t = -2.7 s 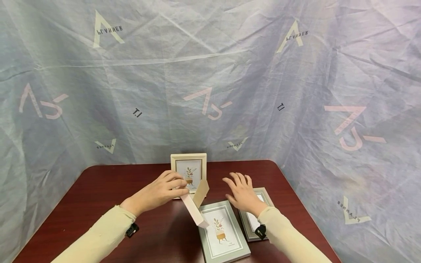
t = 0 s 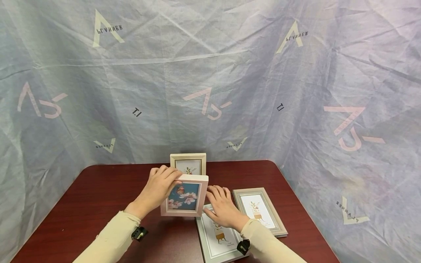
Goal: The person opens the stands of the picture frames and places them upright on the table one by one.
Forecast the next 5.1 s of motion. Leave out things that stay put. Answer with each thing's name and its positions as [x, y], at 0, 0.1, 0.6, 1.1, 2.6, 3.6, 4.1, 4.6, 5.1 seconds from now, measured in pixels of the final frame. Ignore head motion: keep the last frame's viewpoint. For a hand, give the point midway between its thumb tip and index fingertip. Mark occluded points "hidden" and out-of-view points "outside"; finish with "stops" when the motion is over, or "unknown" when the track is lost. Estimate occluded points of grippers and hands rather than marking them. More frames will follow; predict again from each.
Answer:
pink picture frame: [184, 196] [183, 196] [172, 195] [148, 197] [116, 221] stops
left hand: [182, 179] [181, 179] [168, 175] [147, 173] [110, 195] [115, 191] [124, 188] [150, 187] [178, 192]
right hand: [204, 202] [203, 201] [193, 200] [171, 202] [141, 225] [144, 222] [159, 217] [188, 206] [215, 196]

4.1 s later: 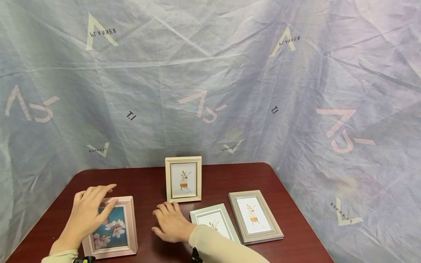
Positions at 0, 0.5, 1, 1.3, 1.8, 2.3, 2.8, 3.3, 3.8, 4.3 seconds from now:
left hand: [117, 193] [145, 191] [173, 196] [187, 201] [196, 203] [202, 207] [204, 212] [203, 214] [202, 215] [202, 206]
right hand: [154, 222] [183, 210] [211, 200] [224, 197] [227, 197] [222, 197] [219, 198] [220, 198] [222, 196] [226, 192]

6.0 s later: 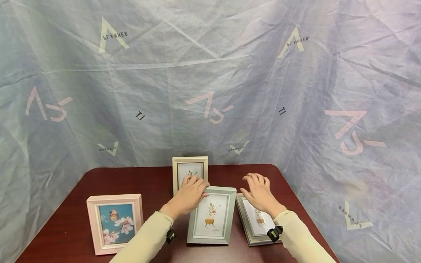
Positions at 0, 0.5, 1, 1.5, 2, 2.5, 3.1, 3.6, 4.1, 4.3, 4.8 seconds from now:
pale green picture frame: [212, 216] [207, 208] [209, 203] [207, 203] [206, 205] [206, 203] [209, 205] [209, 205] [208, 205] [208, 205] [205, 207]
left hand: [209, 190] [209, 191] [208, 193] [202, 192] [196, 190] [195, 190] [197, 191] stops
right hand: [243, 185] [244, 186] [244, 188] [243, 192] [244, 194] [240, 195] [223, 193] [215, 191] [213, 190] [213, 192] [220, 189]

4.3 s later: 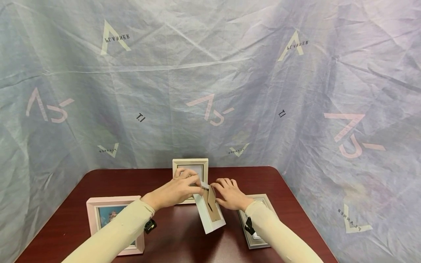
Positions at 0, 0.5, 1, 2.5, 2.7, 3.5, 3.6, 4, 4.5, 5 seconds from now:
pale green picture frame: [208, 207] [205, 209] [205, 208] [203, 206] [202, 203] [202, 202] [201, 202] [198, 204] [196, 206] [195, 209]
left hand: [200, 196] [199, 196] [199, 196] [200, 189] [200, 186] [199, 182] [199, 183] [196, 183] [192, 183] [190, 187]
right hand: [214, 193] [220, 191] [224, 190] [248, 192] [249, 193] [250, 194] [249, 194] [240, 198] [223, 204] [217, 209]

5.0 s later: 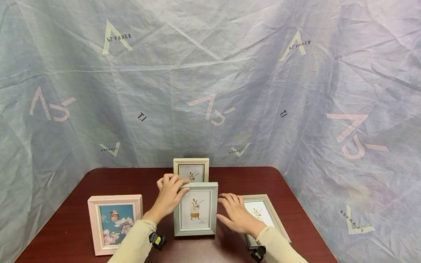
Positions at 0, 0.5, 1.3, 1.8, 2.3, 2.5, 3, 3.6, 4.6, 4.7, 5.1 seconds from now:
left hand: [190, 187] [190, 192] [190, 191] [191, 190] [189, 186] [191, 188] [200, 199] [217, 227] [217, 234] [216, 233] [212, 230]
right hand: [218, 209] [217, 213] [217, 214] [220, 211] [237, 202] [245, 198] [263, 196] [264, 199] [261, 199] [261, 199] [265, 196]

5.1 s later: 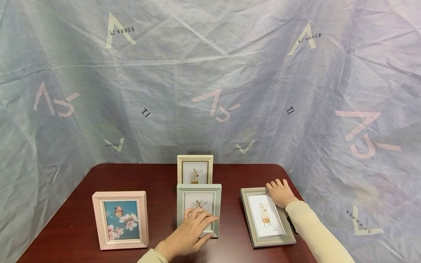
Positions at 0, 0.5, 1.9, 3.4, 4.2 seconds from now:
gray picture frame: [266, 216] [268, 215] [273, 221] [277, 188] [271, 184]
left hand: [216, 228] [212, 223] [205, 213] [207, 210] [212, 208]
right hand: [269, 194] [274, 189] [278, 192] [287, 169] [290, 164]

